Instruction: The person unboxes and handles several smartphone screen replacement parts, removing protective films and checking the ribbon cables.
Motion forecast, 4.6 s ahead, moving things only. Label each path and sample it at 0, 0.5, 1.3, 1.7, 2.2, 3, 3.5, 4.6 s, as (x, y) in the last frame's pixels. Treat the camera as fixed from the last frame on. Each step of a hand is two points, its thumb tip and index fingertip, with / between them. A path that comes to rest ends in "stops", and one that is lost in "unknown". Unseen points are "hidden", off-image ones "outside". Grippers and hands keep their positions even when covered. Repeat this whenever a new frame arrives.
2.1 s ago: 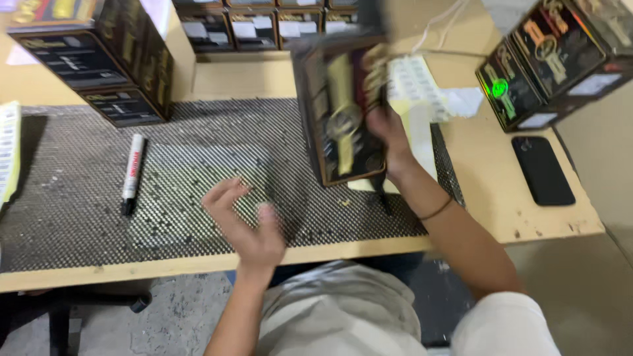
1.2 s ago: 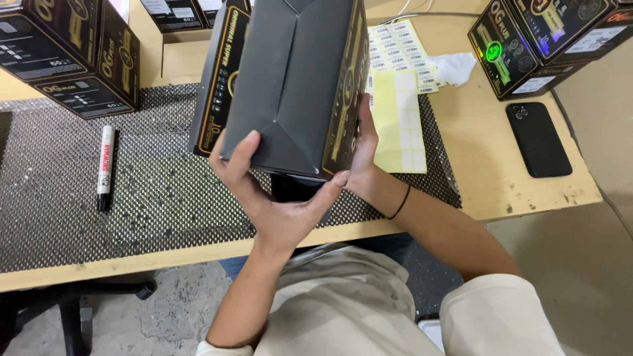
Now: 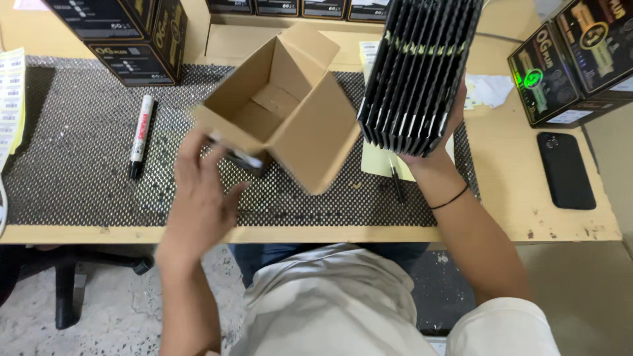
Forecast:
black and gold cardboard box: (269, 109) (271, 82) (264, 80) (236, 89) (243, 86) stops
stack of black packets: (415, 74) (453, 55) (460, 55) (421, 72) (393, 123) (358, 88) (364, 100) (348, 101)
left hand: (251, 182)/(228, 140) (266, 121)/(220, 110) (283, 134)/(262, 105) (314, 114)/(300, 54) (369, 132)/(398, 130) (366, 137)/(332, 72) (361, 166)/(324, 68) (340, 77)/(335, 79)
right hand: (461, 77)/(415, 59) (491, 61)/(437, 29) (492, 57)/(442, 33) (452, 56)/(412, 49) (410, 85)/(386, 95) (392, 89)/(378, 107) (353, 164)/(341, 129) (360, 80)/(352, 81)

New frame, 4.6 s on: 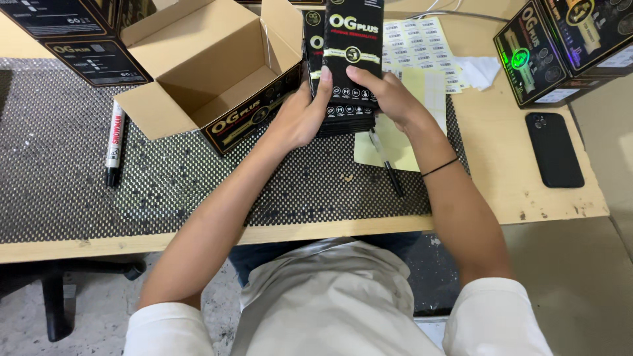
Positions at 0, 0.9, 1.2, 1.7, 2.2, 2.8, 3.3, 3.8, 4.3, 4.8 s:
black and gold cardboard box: (223, 79) (199, 85) (198, 115) stops
black OG Plus bubble sleeve: (353, 51) (356, 62) (400, 86) (312, 197) (291, 195) (267, 192) stops
phone replacement screen: hidden hidden hidden hidden (397, 163) (355, 193) (326, 203) (308, 184) (316, 177) (322, 152)
clear printed protective film: hidden hidden hidden hidden (397, 163) (355, 193) (326, 203) (312, 221) (373, 243) (400, 233)
left hand: (328, 68)/(321, 70) (232, 117)/(232, 116) (347, 198)/(291, 115) (349, 215)/(333, 157) (346, 215)/(314, 164) (342, 233)/(337, 217) (343, 254)/(328, 221) (321, 235)/(297, 206) (327, 236)/(303, 202) (338, 228)/(305, 179)
right hand: (348, 70)/(339, 72) (367, 67)/(360, 70) (380, 125)/(402, 87) (383, 216)/(369, 193) (441, 159)/(440, 149) (386, 161)/(385, 160) (352, 156)/(352, 146) (334, 249)/(344, 251) (433, 236)/(430, 235) (448, 218)/(449, 212)

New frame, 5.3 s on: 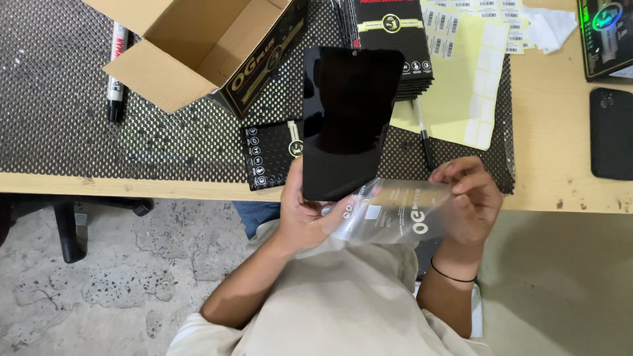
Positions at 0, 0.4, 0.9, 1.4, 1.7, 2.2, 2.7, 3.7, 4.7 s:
phone replacement screen: (346, 124) (343, 132) (335, 131) (327, 111) (318, 104) (371, 159) (390, 187) (354, 140) (371, 132)
clear printed protective film: (394, 213) (387, 213) (380, 215) (373, 206) (373, 204) (409, 176) (402, 168) (370, 144) (378, 169)
left hand: (347, 199)/(321, 150) (342, 199)/(319, 159) (342, 199)/(316, 156) (346, 187)/(312, 140) (348, 185)/(313, 137) (352, 209)/(358, 158) (340, 187)/(351, 202) (294, 141)/(333, 116) (327, 187)/(330, 123)
right hand: (460, 195)/(457, 193) (451, 200)/(447, 197) (439, 202)/(436, 201) (436, 200)/(433, 199) (436, 199)/(434, 198) (500, 160)/(500, 161) (474, 134)/(477, 143) (471, 113)/(477, 115) (473, 154)/(477, 149)

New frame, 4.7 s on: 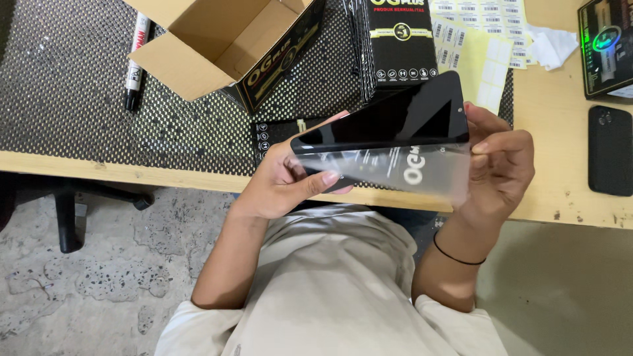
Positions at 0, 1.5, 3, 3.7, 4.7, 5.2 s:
phone replacement screen: (381, 129) (382, 134) (430, 226) (365, 144) (357, 142) (332, 116)
clear printed protective film: (386, 166) (382, 134) (430, 226) hidden hidden hidden
left hand: (336, 179)/(342, 118) (334, 165)/(343, 121) (366, 214)/(394, 180) (356, 196)/(358, 168) (352, 182)/(343, 161) (344, 189)/(326, 137)
right hand: (478, 154)/(482, 150) (356, 200)/(349, 192) (490, 229)/(484, 209) (378, 162)/(392, 152) (374, 183)/(375, 183) (375, 262)/(364, 239)

